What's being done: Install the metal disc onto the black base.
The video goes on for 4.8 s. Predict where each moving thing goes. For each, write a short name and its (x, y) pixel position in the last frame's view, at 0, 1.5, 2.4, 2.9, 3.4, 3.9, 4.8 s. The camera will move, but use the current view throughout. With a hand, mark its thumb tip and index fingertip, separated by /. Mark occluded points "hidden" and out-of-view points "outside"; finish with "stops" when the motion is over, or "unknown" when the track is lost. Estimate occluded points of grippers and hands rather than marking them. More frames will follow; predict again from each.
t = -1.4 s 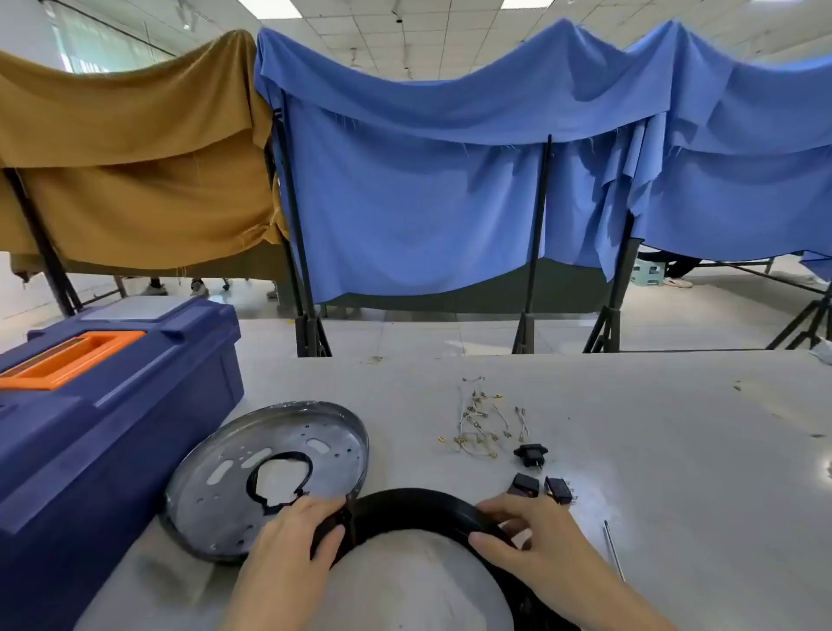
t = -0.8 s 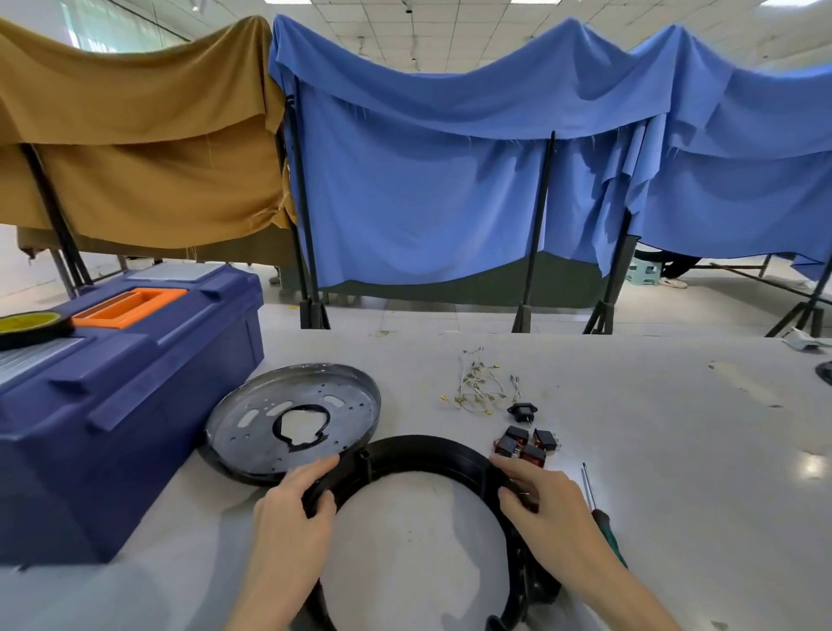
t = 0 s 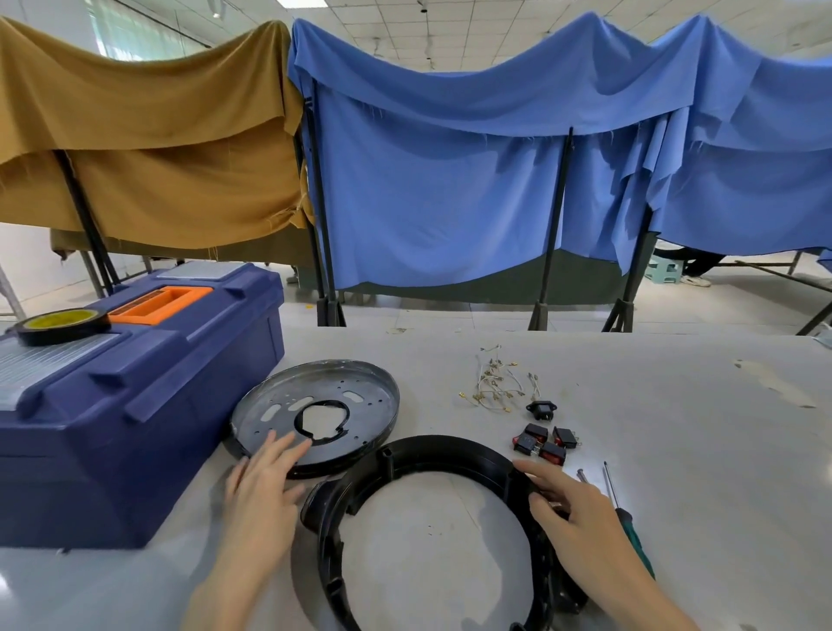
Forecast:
perforated metal disc: (316, 415) (419, 476) (428, 488) (431, 490) (429, 491) (419, 482) (424, 481)
black ring-shaped base: (432, 540) (442, 562) (449, 570) (450, 568) (445, 557) (435, 550) (435, 550)
left hand: (291, 485)/(308, 436) (479, 617)/(473, 596) outside/(521, 579) outside/(500, 597) outside (493, 607)/(497, 592) outside/(509, 620)
right hand: (529, 492)/(507, 461) (541, 492)/(535, 474) (540, 487)/(540, 474) (542, 488)/(541, 474) (541, 482)/(538, 473) (633, 461)/(621, 448) (583, 463)/(587, 482)

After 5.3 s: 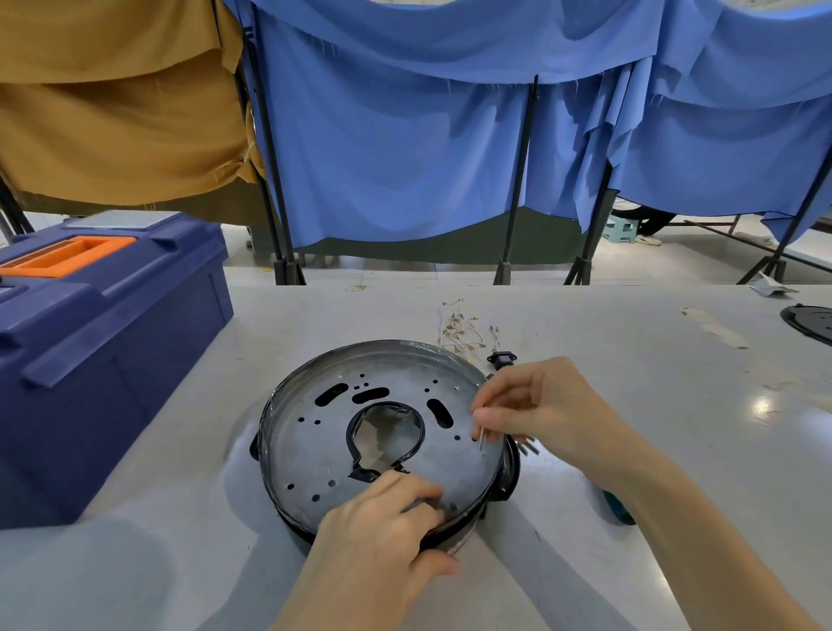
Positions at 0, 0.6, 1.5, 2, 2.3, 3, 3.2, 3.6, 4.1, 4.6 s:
perforated metal disc: (382, 437) (381, 441) (382, 442) (384, 441) (384, 440) (386, 439) (387, 439) (378, 413) (387, 419) (389, 426)
black ring-shaped base: (390, 494) (390, 494) (390, 494) (390, 494) (390, 494) (390, 494) (390, 494) (400, 509) stops
long silver screw: (482, 437) (459, 489) (458, 505) (452, 507) (463, 498) (460, 506) (459, 504) (456, 500) (463, 510) hidden
left hand: (467, 598)/(454, 556) (464, 558)/(442, 548) (462, 560)/(442, 550) (463, 563)/(443, 547) (480, 574)/(451, 537) (487, 569)/(460, 518) (475, 524)/(456, 533) (462, 476)/(457, 476) (470, 489)/(467, 484) (473, 525)/(470, 522)
right hand: (473, 417)/(474, 417) (444, 478)/(448, 464) (437, 502)/(442, 490) (438, 497)/(431, 495) (459, 476)/(444, 485) (512, 435)/(510, 417) (509, 442)/(505, 417) (503, 445)/(500, 422) (504, 447)/(498, 429) (506, 450)/(498, 435)

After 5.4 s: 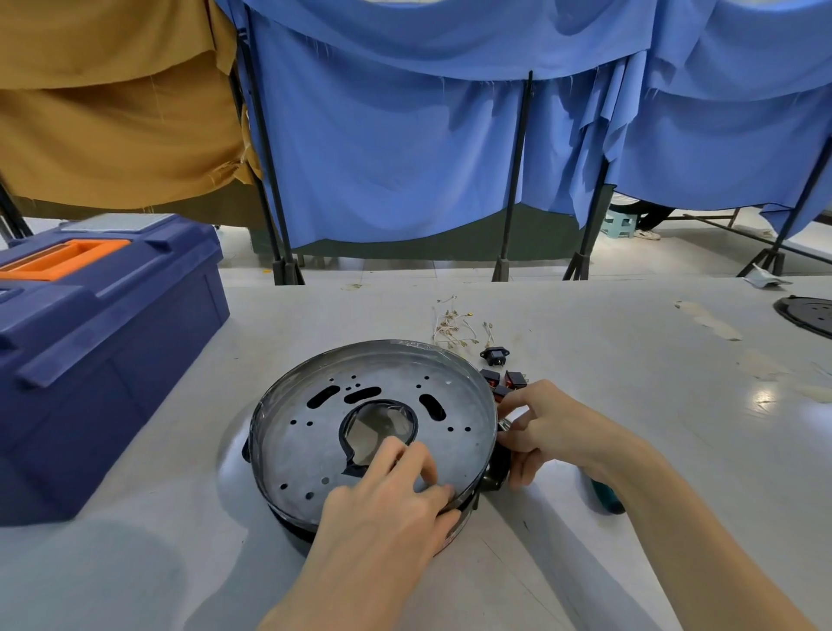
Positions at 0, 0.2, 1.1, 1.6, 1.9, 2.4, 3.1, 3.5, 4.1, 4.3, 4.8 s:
perforated metal disc: (374, 433) (371, 436) (366, 445) (363, 451) (363, 450) (359, 442) (346, 428) (346, 429) (344, 422) (340, 410) (334, 408)
black ring-shaped base: (383, 492) (383, 491) (377, 494) (377, 496) (377, 495) (372, 489) (361, 476) (360, 476) (359, 469) (360, 458) (354, 457)
long silver screw: hidden hidden hidden (448, 504) (448, 504) (436, 493) (419, 477) hidden hidden hidden hidden
small metal nut: hidden hidden hidden hidden hidden (502, 441) (495, 438) (485, 420) hidden hidden hidden
left hand: (457, 509)/(434, 526) (462, 533)/(442, 535) (475, 493)/(473, 479) (494, 553)/(477, 434) outside/(443, 532) (419, 584)/(428, 512) (419, 563)/(410, 474) (407, 558)/(393, 511) (382, 559)/(406, 485) (393, 560)/(406, 472) (381, 555)/(392, 483)
right hand: (509, 436)/(488, 434) (506, 436)/(487, 433) (505, 437)/(481, 437) (502, 436)/(484, 434) (495, 440)/(481, 428) (542, 404)/(536, 401) (500, 438)/(498, 434) (491, 422)/(486, 432) (473, 429)/(458, 431) (461, 414)/(452, 419) (464, 425)/(463, 409)

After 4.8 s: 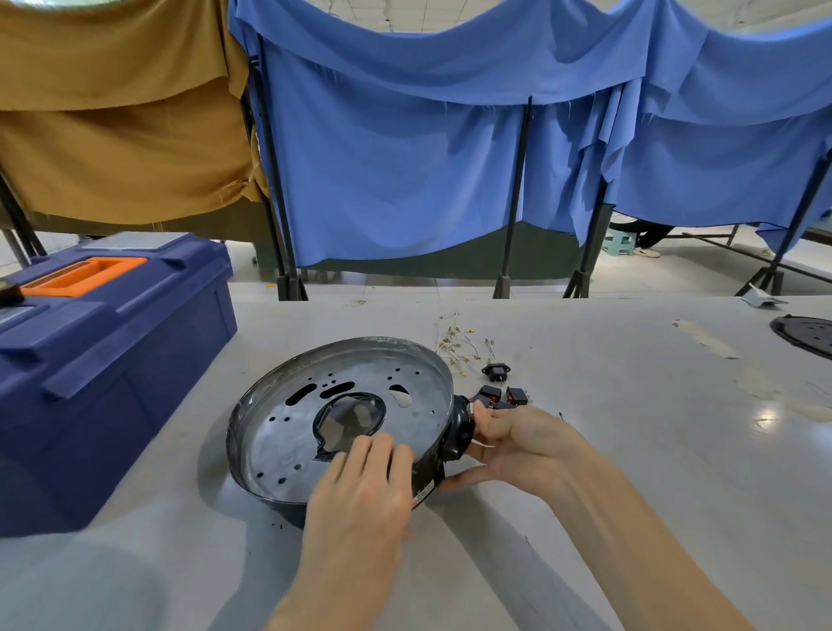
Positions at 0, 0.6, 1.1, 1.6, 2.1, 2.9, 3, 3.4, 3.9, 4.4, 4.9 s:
perforated metal disc: (342, 422) (335, 403) (362, 310) (361, 283) (365, 282) (366, 282) (367, 283) (370, 284) (381, 300) (337, 384) (347, 406)
black ring-shaped base: (360, 470) (359, 455) (356, 367) (339, 358) (344, 360) (344, 360) (345, 359) (348, 361) (342, 369) (354, 425) (359, 451)
small metal nut: hidden hidden (431, 400) (397, 356) (390, 350) (389, 347) (390, 348) (392, 351) hidden hidden hidden
left hand: (386, 567)/(397, 495) (370, 506)/(382, 464) (386, 390)/(367, 331) (381, 362)/(361, 319) (388, 362)/(360, 311) (392, 361)/(362, 304) (391, 361)/(363, 305) (397, 365)/(369, 303) (411, 376)/(377, 318) (414, 448)/(402, 390) (419, 478)/(418, 427)
right hand: (467, 440)/(466, 423) (461, 413)/(464, 413) (429, 411)/(425, 408) (395, 367)/(394, 359) (390, 359)/(394, 350) (388, 355)/(395, 345) (387, 354)/(395, 344) (389, 357)/(398, 348) (395, 389)/(401, 376) (428, 489)/(406, 457) (434, 491)/(419, 483)

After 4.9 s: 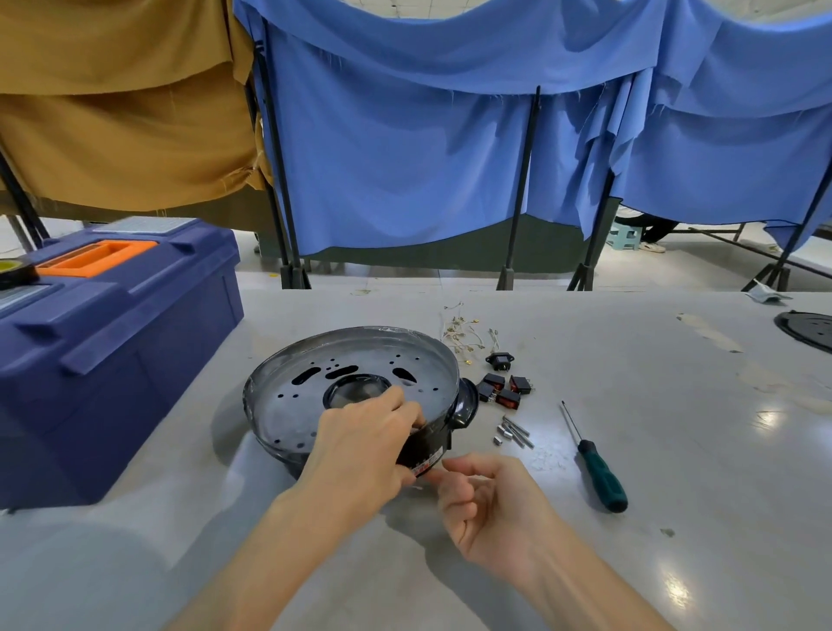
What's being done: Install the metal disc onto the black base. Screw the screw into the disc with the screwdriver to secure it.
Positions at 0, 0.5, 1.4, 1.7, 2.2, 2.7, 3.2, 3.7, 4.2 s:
perforated metal disc: (352, 392) (356, 404) (356, 406) (348, 423) (350, 495) (348, 491) (348, 493) (354, 493) (352, 499)
black ring-shaped base: (364, 436) (368, 450) (368, 450) (360, 468) (351, 519) stops
green-handled screwdriver: (593, 459) (593, 459) (593, 459) (593, 459) (593, 459) (584, 459) (560, 407) (503, 400) (467, 381)
left hand: (423, 463)/(422, 413) (425, 473)/(428, 427) (451, 513)/(427, 438) (446, 541)/(436, 450) (450, 528)/(464, 464) (449, 526)/(464, 453) (449, 528)/(466, 454) (446, 484)/(445, 442) (401, 392)/(420, 397)
right hand: (438, 475)/(422, 467) (434, 476)/(451, 472) (457, 429)/(442, 418) (464, 437)/(455, 430) (469, 455)/(439, 441) (554, 438)/(564, 416) (548, 384)/(535, 381) (468, 390)/(464, 365) (469, 318)/(447, 349)

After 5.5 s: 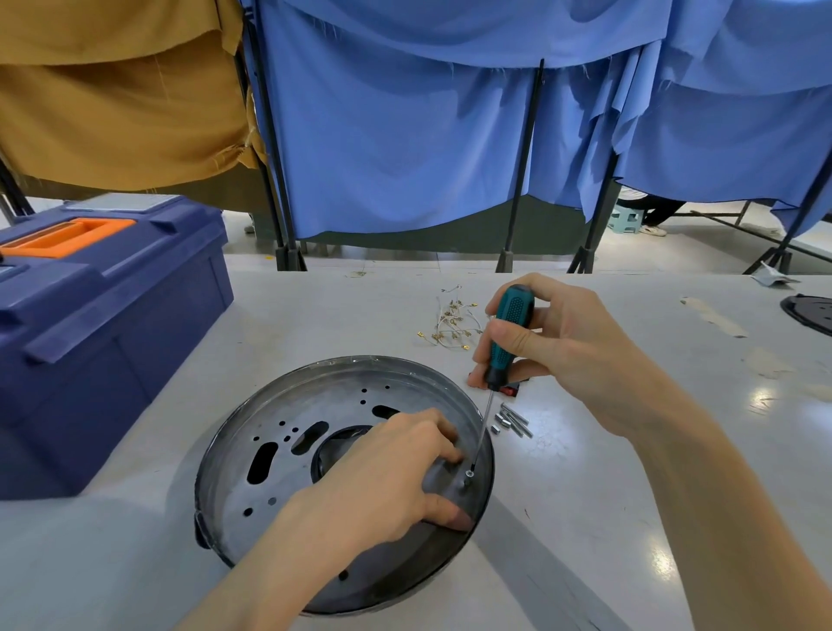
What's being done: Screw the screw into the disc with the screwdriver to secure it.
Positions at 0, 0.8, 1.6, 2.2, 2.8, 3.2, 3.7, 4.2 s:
green-handled screwdriver: (501, 358) (483, 379) (484, 381) (483, 388) (484, 393) (482, 390) (496, 389) (494, 400)
left hand: (474, 517)/(474, 440) (474, 510)/(470, 430) (507, 424)/(487, 393) (508, 424)/(501, 402) (489, 423)/(505, 414) (488, 416)/(494, 409) (512, 424)/(509, 411) (496, 434)/(515, 421)
right hand: (488, 327)/(486, 317) (442, 378)/(478, 335) (419, 374)/(518, 360) (431, 359)/(511, 349) (436, 346)/(449, 337) (435, 334)/(512, 354) (463, 329)/(501, 353) (450, 352)/(480, 365)

